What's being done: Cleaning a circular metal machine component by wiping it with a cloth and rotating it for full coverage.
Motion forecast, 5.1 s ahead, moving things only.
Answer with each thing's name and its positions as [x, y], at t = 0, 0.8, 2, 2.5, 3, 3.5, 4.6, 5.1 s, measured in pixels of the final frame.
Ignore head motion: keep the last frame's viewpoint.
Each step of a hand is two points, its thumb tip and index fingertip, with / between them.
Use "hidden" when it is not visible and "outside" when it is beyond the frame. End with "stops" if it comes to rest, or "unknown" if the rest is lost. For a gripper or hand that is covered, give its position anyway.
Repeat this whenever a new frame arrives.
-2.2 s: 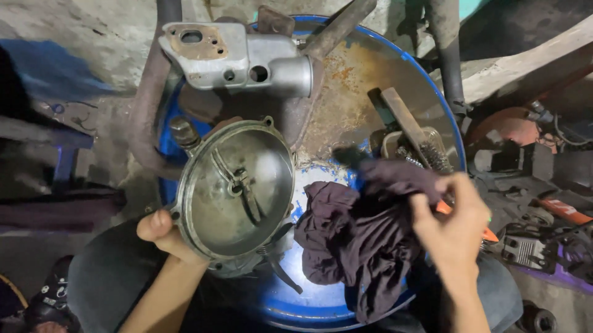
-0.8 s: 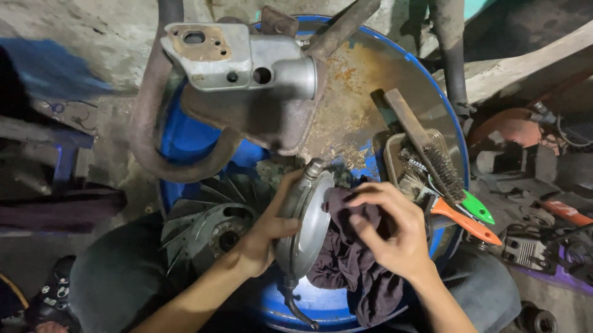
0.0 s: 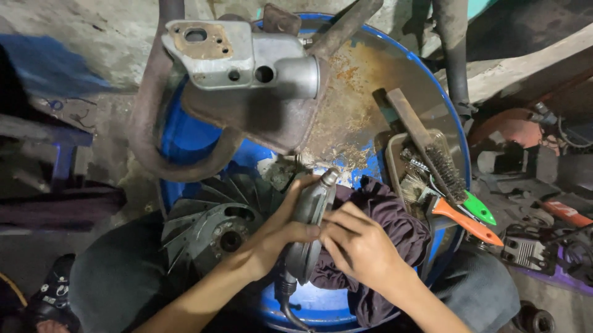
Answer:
left hand: [316, 231]/[326, 182] [309, 237]/[320, 179] [303, 219]/[308, 177] [304, 219]/[311, 177] [304, 219]/[310, 176] [305, 219]/[310, 177] [304, 219]/[313, 187] [301, 220]/[311, 185]
right hand: [317, 234]/[322, 232] [318, 239]/[318, 230] [317, 251]/[318, 236] [309, 238]/[315, 239] [318, 251]/[319, 228] [310, 238]/[321, 245] [313, 239]/[304, 237] [305, 248]/[328, 262]

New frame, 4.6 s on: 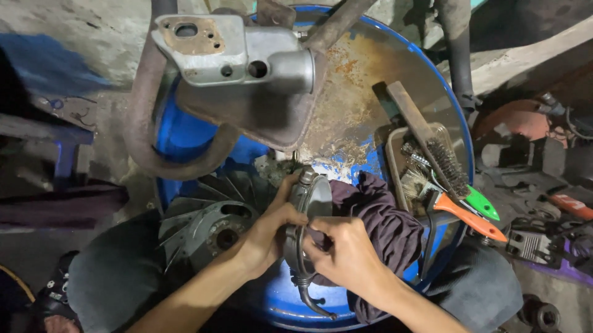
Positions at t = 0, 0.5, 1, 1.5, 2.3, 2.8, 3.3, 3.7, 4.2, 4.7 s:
round silver metal engine cover: [308, 226] [308, 229] [309, 230] [308, 228] [314, 233] [282, 217] [232, 193] [239, 196] [284, 214] [301, 222]
dark purple cloth rag: [373, 239] [371, 241] [371, 248] [371, 241] [370, 248] [362, 248] [351, 254] [359, 255] [355, 263] [373, 249]
left hand: [301, 218]/[311, 185] [298, 219]/[309, 183] [299, 218]/[308, 182] [301, 219]/[309, 187] [295, 215]/[299, 186] [258, 211]/[276, 161] [182, 202]/[213, 132] [191, 206]/[223, 137] [257, 221]/[280, 160] [287, 221]/[282, 175]
right hand: [311, 238]/[302, 236] [303, 248]/[326, 262] [333, 232]/[335, 251] [314, 244]/[321, 261] [394, 196]/[386, 215] [362, 245]/[362, 212] [350, 274]/[338, 269] [401, 198]/[400, 188] [358, 249]/[352, 235] [523, 201]/[535, 187]

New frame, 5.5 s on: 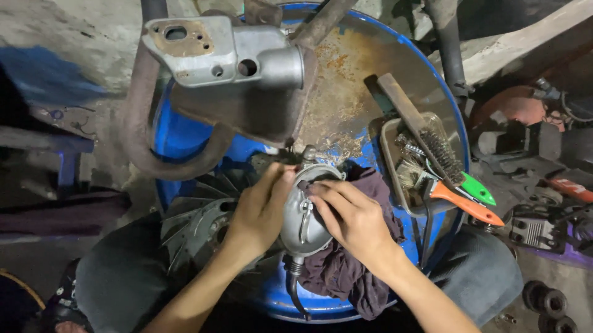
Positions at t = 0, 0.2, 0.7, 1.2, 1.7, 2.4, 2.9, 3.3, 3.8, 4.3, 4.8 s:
round silver metal engine cover: [310, 210] [313, 210] [320, 204] stops
left hand: [287, 173]/[300, 169] [295, 176]/[305, 165] [302, 186]/[301, 159] [299, 187]/[302, 154] [300, 202]/[300, 158] [301, 208]/[301, 156] [313, 266]/[297, 158] [318, 256]/[298, 157] [299, 243]/[301, 156] [306, 255]/[301, 158] [306, 258]/[300, 159]
right hand: [314, 198]/[308, 194] [321, 207]/[319, 203] [337, 219]/[330, 216] [334, 217]/[329, 216] [332, 177]/[350, 190] [309, 188]/[335, 207] [306, 196]/[332, 209] [310, 198]/[336, 201] [295, 219]/[292, 217] [302, 208]/[306, 218] [299, 218]/[308, 227]

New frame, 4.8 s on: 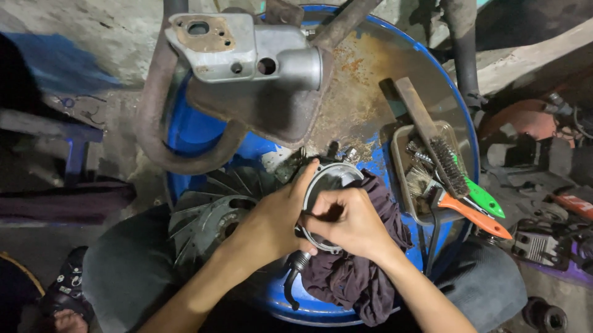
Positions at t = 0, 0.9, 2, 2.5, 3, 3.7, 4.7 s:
right hand: [310, 218]/[318, 227] [316, 223]/[317, 216] [356, 201]/[361, 199] [365, 229]/[362, 231] [315, 203]/[324, 198] [352, 177]/[359, 188] [364, 209]/[359, 201]

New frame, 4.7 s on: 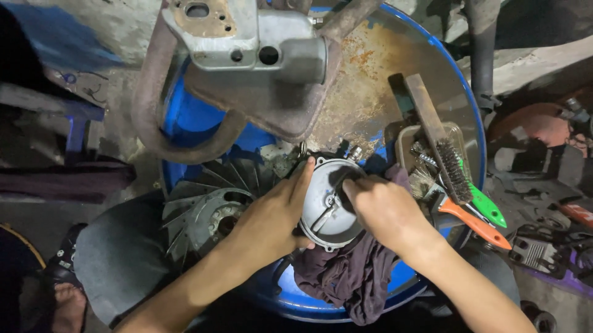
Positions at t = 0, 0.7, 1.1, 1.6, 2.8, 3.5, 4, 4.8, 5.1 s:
right hand: [361, 209]/[356, 201] [317, 209]/[331, 216] [354, 223]/[366, 225] [320, 199]/[318, 198] [333, 236]/[345, 233] [314, 222]/[309, 210] [314, 209]/[309, 202] [326, 209]/[310, 190] [330, 200]/[322, 180]

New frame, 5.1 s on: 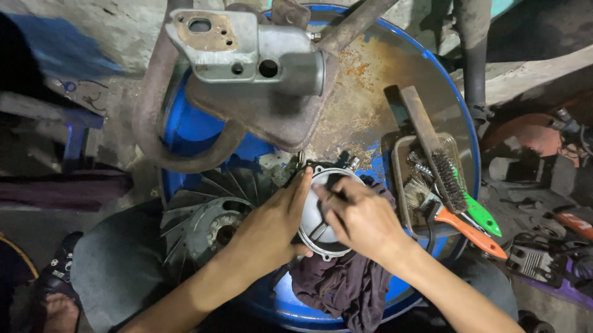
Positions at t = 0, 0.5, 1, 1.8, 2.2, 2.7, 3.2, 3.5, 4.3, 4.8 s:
left hand: [311, 259]/[306, 169] [310, 257]/[309, 170] [308, 255]/[317, 182] [308, 257]/[313, 207] [307, 257]/[310, 208] [309, 262]/[308, 210] [308, 260]/[306, 211] [310, 259]/[307, 210] [310, 259]/[307, 209] [309, 259]/[306, 215]
right hand: [328, 209]/[320, 189] [350, 206]/[345, 182] [338, 193]/[337, 178] [338, 202]/[333, 175] [336, 207]/[330, 176] [332, 209]/[325, 176] [338, 211]/[332, 174] [347, 214]/[335, 175] [346, 212]/[338, 176] [356, 188]/[376, 182]

